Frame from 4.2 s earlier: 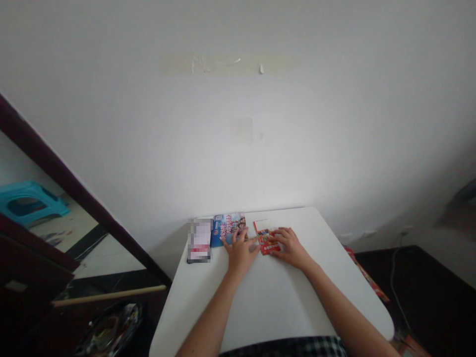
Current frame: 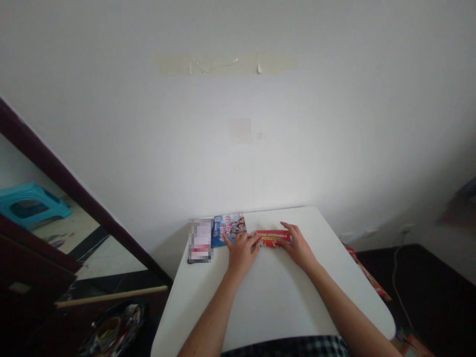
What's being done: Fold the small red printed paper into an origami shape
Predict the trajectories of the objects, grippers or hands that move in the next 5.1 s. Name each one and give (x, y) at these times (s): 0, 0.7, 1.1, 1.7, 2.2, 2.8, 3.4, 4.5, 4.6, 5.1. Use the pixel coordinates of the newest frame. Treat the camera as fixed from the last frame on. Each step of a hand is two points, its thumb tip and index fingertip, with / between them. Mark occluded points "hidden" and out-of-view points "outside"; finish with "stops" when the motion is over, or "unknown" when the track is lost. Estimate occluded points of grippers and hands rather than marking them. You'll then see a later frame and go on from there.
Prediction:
right hand: (281, 240)/(281, 225) (280, 243)/(278, 239) (280, 243)/(277, 239) (281, 244)/(277, 239) (280, 243)/(276, 237) (280, 242)/(276, 236) (281, 238)/(281, 234) stops

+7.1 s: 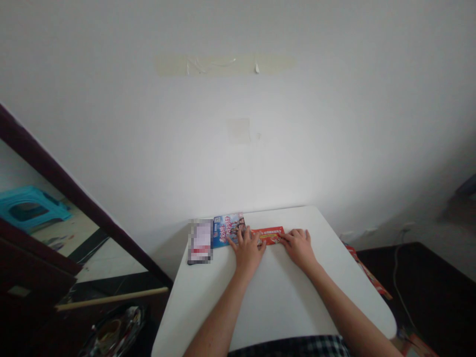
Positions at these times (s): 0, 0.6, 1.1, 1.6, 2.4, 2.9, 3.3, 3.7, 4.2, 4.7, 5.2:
right hand: (281, 240)/(280, 236) (279, 240)/(281, 237) (273, 242)/(281, 233) (278, 239)/(284, 224) (290, 240)/(284, 229) (280, 241)/(282, 234) (277, 243)/(283, 234) (277, 243)/(284, 234) (278, 242)/(278, 230) stops

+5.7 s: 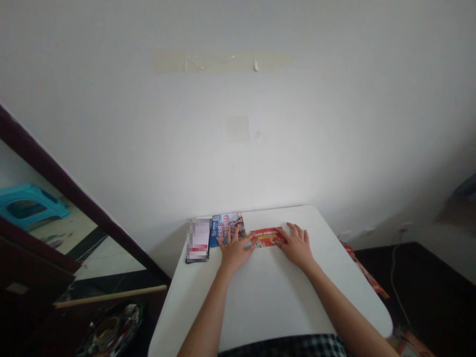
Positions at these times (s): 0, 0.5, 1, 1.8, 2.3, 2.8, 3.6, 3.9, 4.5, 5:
left hand: (254, 247)/(253, 234) (261, 252)/(255, 241) (266, 254)/(264, 236) stops
right hand: (276, 241)/(278, 229) (278, 240)/(278, 231) (278, 242)/(275, 231) (277, 245)/(275, 245) (276, 238)/(274, 238) (272, 227)/(271, 227) (270, 222)/(270, 221) (270, 225)/(269, 222) (275, 242)/(271, 234) (279, 254)/(273, 245)

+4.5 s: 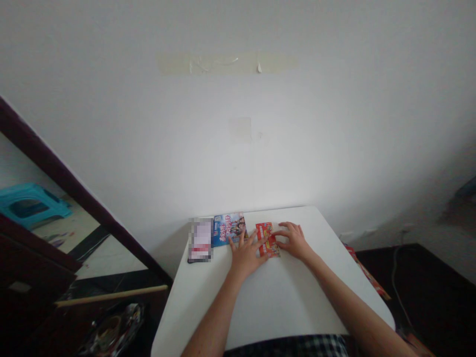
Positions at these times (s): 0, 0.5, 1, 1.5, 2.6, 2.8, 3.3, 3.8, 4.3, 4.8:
right hand: (277, 242)/(273, 234) (281, 254)/(275, 246) (281, 250)/(277, 248) (281, 254)/(278, 248) (276, 237)/(274, 236) (274, 231)/(273, 230) (273, 223)/(272, 222) (272, 225)/(272, 221) (275, 233)/(272, 222) (278, 246)/(275, 234)

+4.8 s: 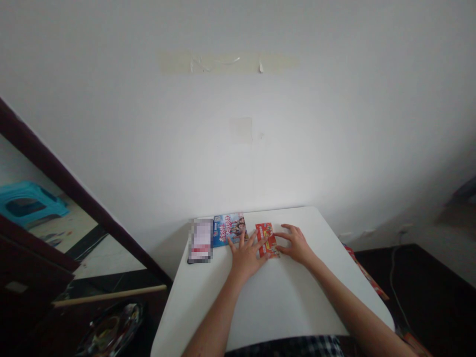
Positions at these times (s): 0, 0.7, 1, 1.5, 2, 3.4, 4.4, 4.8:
right hand: (277, 247)/(274, 235) (281, 255)/(276, 243) (282, 253)/(280, 253) (280, 245)/(277, 244) (274, 227)/(273, 226) (283, 243)/(278, 231) (280, 244)/(277, 237) (280, 243)/(277, 240)

